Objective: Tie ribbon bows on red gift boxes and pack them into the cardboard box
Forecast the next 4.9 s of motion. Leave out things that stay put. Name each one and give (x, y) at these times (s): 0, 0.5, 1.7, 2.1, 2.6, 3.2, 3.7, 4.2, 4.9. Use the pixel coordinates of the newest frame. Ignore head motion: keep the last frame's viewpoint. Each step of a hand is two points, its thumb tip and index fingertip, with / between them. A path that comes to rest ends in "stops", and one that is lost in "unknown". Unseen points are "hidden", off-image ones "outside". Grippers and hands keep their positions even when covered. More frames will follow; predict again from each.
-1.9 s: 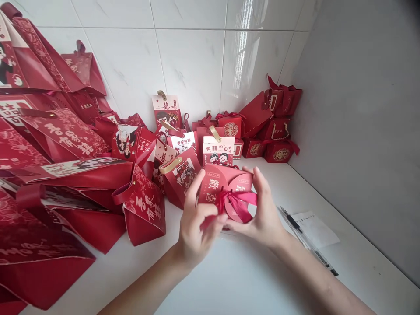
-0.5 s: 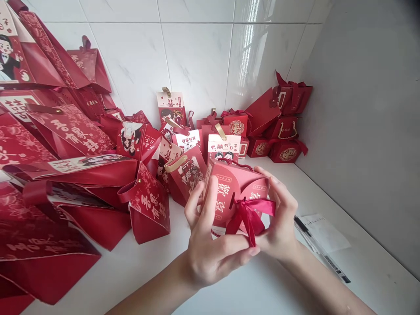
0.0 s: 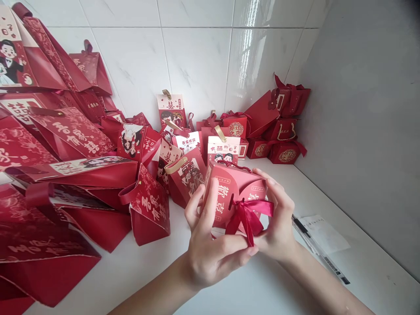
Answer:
left hand: (250, 238)/(244, 242) (249, 238)/(244, 244) (241, 228)/(236, 235) (237, 228)/(236, 233) (237, 233)/(234, 236) (239, 234)/(237, 240) (241, 237)/(238, 241) (242, 238)/(238, 243) (238, 238)/(235, 241)

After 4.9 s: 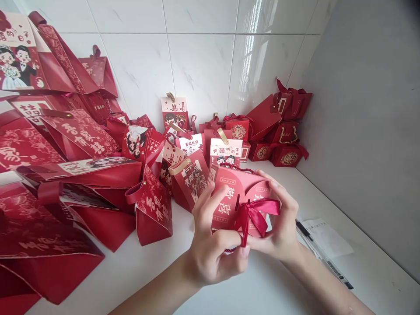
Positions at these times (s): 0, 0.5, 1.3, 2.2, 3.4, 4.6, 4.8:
left hand: (241, 238)/(239, 241) (242, 238)/(237, 246) (212, 207)/(217, 212) (229, 202)/(212, 174) (224, 206)/(222, 210) (245, 245)/(255, 249) (246, 245)/(255, 251)
right hand: (232, 232)/(271, 182) (233, 232)/(271, 182) (233, 228)/(264, 176) (256, 186)/(240, 187) (236, 222)/(259, 180) (238, 240)/(265, 192) (238, 239)/(265, 191)

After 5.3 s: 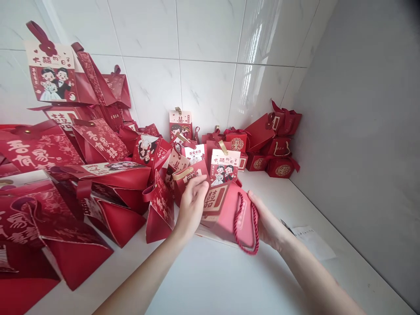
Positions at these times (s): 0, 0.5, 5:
red gift box with ribbon bow and rope handle: (227, 213) (224, 231) hidden
left hand: (207, 182)/(209, 180) (225, 198)/(218, 188) unknown
right hand: (246, 193)/(233, 198) (247, 206)/(228, 203) unknown

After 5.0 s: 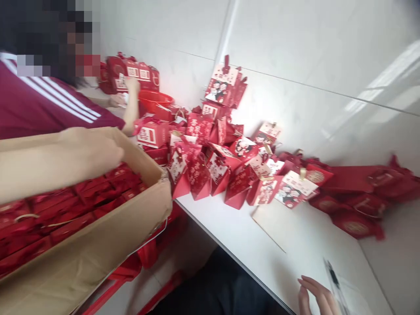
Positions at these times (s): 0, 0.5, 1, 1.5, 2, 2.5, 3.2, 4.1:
clear pen with black grip: (336, 287) (340, 282) (372, 289) (383, 303) (390, 305) (383, 301) (400, 311) (383, 300)

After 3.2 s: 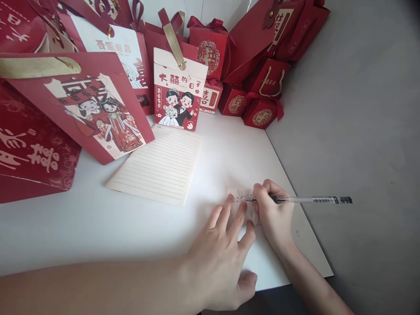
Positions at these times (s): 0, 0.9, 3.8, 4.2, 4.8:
red gift box with ribbon bow: (297, 31) (297, 31) (142, 53) (129, 164) (152, 154)
clear pen with black grip: (295, 199) (282, 198) (238, 197) stops
left hand: (258, 275)/(252, 221) (259, 274)/(253, 219) (186, 213)/(188, 207) (106, 177)/(111, 173) (140, 138)/(136, 108)
right hand: (253, 187)/(265, 204) (247, 186)/(258, 204) (158, 107)/(217, 1) (169, 176)/(177, 119) (174, 150)/(191, 122)

